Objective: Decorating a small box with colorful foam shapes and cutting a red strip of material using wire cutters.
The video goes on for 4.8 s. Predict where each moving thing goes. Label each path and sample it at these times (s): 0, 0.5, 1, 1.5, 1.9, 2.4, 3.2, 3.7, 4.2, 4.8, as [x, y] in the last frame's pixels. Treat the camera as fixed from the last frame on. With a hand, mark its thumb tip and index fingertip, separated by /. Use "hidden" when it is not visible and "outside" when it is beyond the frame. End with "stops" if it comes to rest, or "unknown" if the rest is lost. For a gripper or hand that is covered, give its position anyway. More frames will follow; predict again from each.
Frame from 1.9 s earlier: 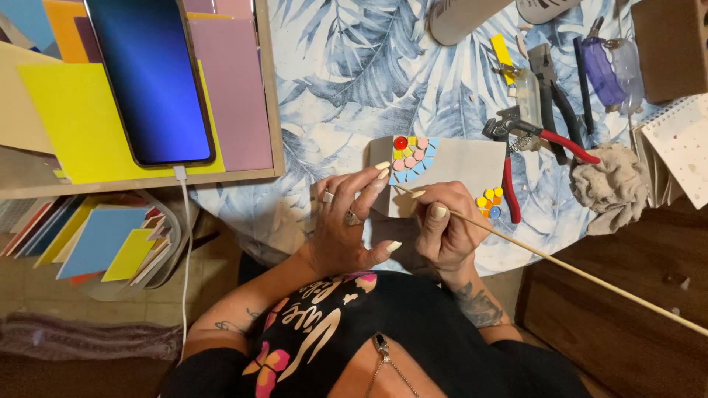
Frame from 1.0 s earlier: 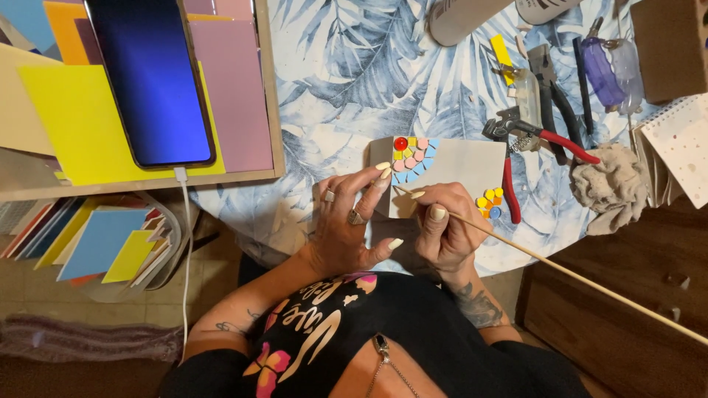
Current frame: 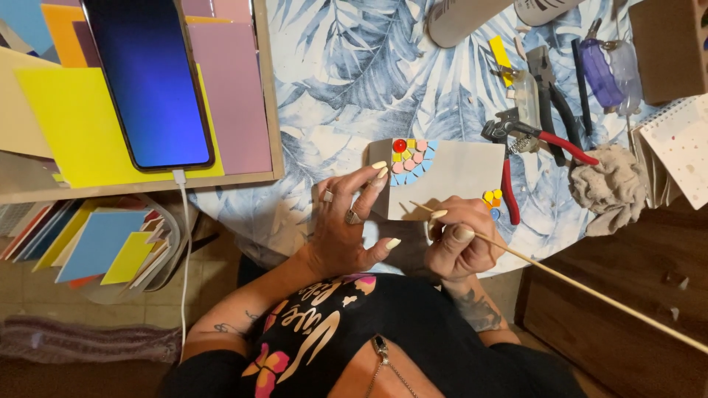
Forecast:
long wooden skewer: [559, 275] [554, 273] [554, 274] [553, 271] [551, 268] [552, 266] [550, 256] [551, 254] [552, 266] [556, 270]
left hand: [399, 242]/[385, 177] [392, 246]/[390, 195] [394, 245]/[392, 193] [394, 245]/[391, 191] [397, 247]/[393, 192] [396, 247]/[392, 191] [395, 248]/[394, 191] [395, 247]/[394, 193] [398, 256]/[385, 179] [404, 256]/[390, 175]
right hand: [471, 228]/[441, 217] [453, 202]/[426, 192] [446, 198]/[420, 188] [446, 196]/[423, 188] [449, 197]/[423, 187] [449, 195]/[423, 187] [448, 203]/[422, 197] [450, 204]/[425, 198] [446, 210]/[421, 200] [459, 215]/[436, 204]

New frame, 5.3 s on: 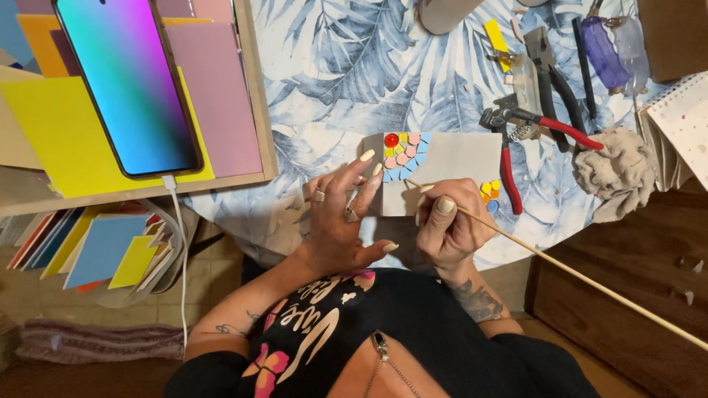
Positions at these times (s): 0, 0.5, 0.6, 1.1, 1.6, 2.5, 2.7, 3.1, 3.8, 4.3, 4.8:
long wooden skewer: [556, 263] [558, 261] [560, 264] [595, 288] [620, 276] [620, 188] [616, 167] [606, 164] [642, 182] [686, 70] [655, 58]
left hand: [402, 248]/[381, 175] [402, 250]/[381, 174] [399, 251]/[376, 174] [390, 260]/[353, 246] [279, 201]/[202, 177] [362, 243]/[339, 210] [372, 252]/[349, 217] [376, 246]/[357, 204] [418, 253]/[369, 155] [406, 209]/[375, 121] [409, 207]/[375, 144]
right hand: [447, 199]/[423, 192] [452, 203]/[426, 194] [458, 207]/[432, 200] [539, 254]/[500, 234] [556, 240]/[524, 218] [553, 186]/[527, 192] [548, 184]/[526, 188] [545, 177]/[526, 183] [567, 171]/[534, 172] [582, 166]/[548, 186] [469, 213]/[520, 168]

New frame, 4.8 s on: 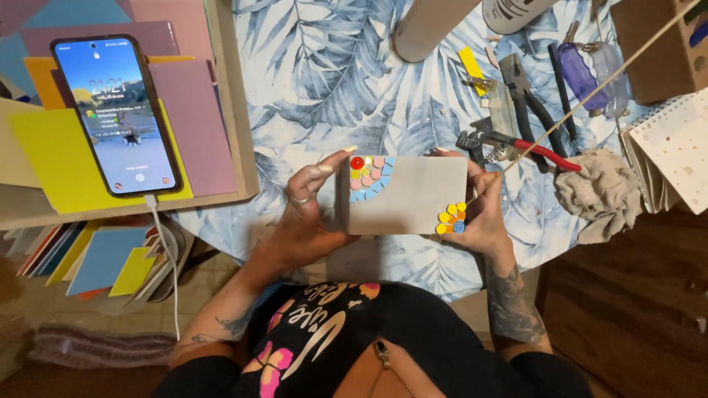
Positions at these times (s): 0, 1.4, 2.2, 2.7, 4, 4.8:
gray box with mosaic flowers: [407, 196] [375, 150] [434, 197] [444, 191] [372, 109] [373, 114]
long wooden skewer: [592, 93] [517, 49] [612, 76] [622, 97] [496, 30] [470, 152]
left hand: [367, 229]/[329, 171] [348, 204]/[292, 166] [391, 257]/[345, 208] [348, 205]/[348, 156] [338, 214]/[300, 120] [425, 294]/[439, 221]
right hand: [429, 235]/[477, 193] [400, 201]/[451, 158] [457, 258]/[509, 206] [469, 253]/[529, 217] [392, 164]/[447, 121] [471, 218]/[531, 182]

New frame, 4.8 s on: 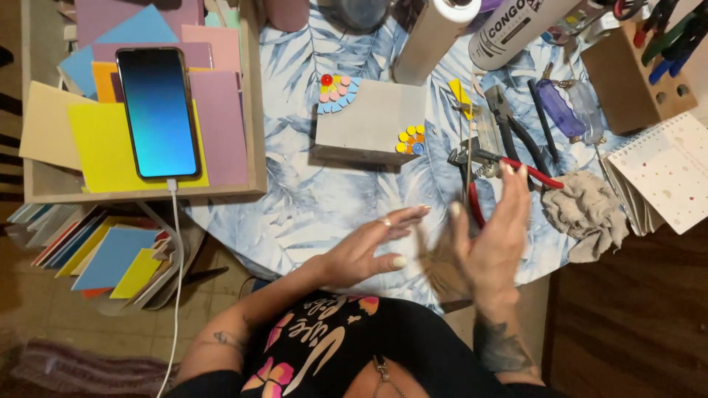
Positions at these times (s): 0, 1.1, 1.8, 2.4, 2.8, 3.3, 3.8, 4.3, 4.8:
left hand: [409, 266]/[425, 209] [30, 247]/[7, 235] [87, 291]/[73, 276] [97, 307]/[92, 300] [87, 299]/[64, 285] [92, 295]/[60, 285] [71, 307]/[68, 303] [59, 292]/[16, 286] [84, 299]/[63, 294]
right hand: [452, 203]/[502, 170] [316, 296]/[311, 277] [279, 266]/[286, 244] [276, 256]/[282, 238] [274, 258]/[287, 236] [189, 318]/[179, 312] [112, 285]/[79, 267] [123, 280]/[94, 271] [118, 276]/[88, 254]

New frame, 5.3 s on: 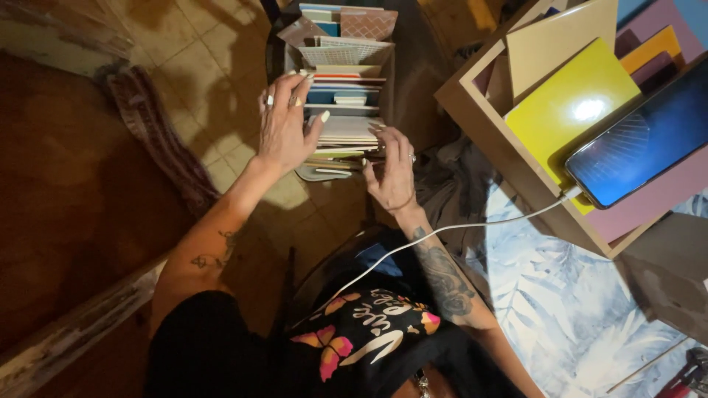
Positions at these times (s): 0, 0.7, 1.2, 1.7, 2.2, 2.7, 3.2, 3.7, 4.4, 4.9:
lime-yellow rectangular tile: hidden hidden hidden hidden [343, 90] [354, 97] [394, 134] outside outside outside
left hand: [324, 114]/[311, 78] [325, 129]/[314, 106] [332, 104]/[327, 81] [330, 104]/[332, 92] [347, 92]/[343, 89] [335, 100]/[333, 102] [352, 148]/[358, 150] outside outside outside
right hand: [368, 161]/[376, 132] [355, 157]/[374, 106] [354, 161]/[365, 112] [354, 153]/[381, 101] [363, 162]/[390, 126] [380, 175]/[396, 149] [386, 217]/[399, 190] outside/[526, 384] outside outside

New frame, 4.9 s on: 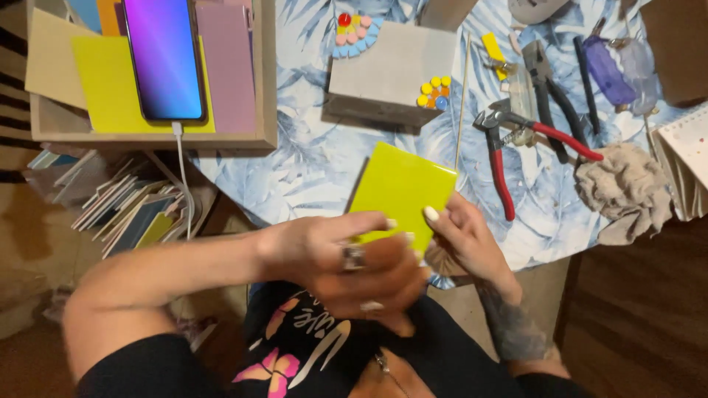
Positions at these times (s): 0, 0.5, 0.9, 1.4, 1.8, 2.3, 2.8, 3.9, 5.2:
long wooden skewer: [462, 105] [462, 105] [462, 105] [462, 105] [462, 105] [462, 105] [462, 105] [491, 30] [498, 32]
lime-yellow rectangular tile: [400, 199] [393, 182] [377, 219] [370, 202] stops
red-handled nippers: [510, 129] [510, 129] [510, 129] [509, 131] [514, 135] [369, 170] [345, 167] [344, 163] [349, 160]
clear-handled glass cutter: [520, 96] [520, 96] [520, 96] [520, 96] [520, 96] [520, 96] [520, 96] hidden [560, 60]
left hand: [413, 324]/[423, 280] [465, 296]/[456, 292] [346, 198]/[347, 179] [332, 184]/[330, 167] [331, 178]/[321, 153] [326, 193]/[321, 206] [339, 186]/[337, 207] [334, 172]/[336, 185] [366, 183]/[363, 193]
right hand: [427, 206]/[422, 201] [417, 171]/[411, 134] [394, 188]/[381, 167] [490, 163]/[512, 169] [495, 175]/[508, 186] [366, 212]/[381, 220] [372, 192]/[382, 196] [518, 46]/[518, 46] [578, 55]/[531, 59]

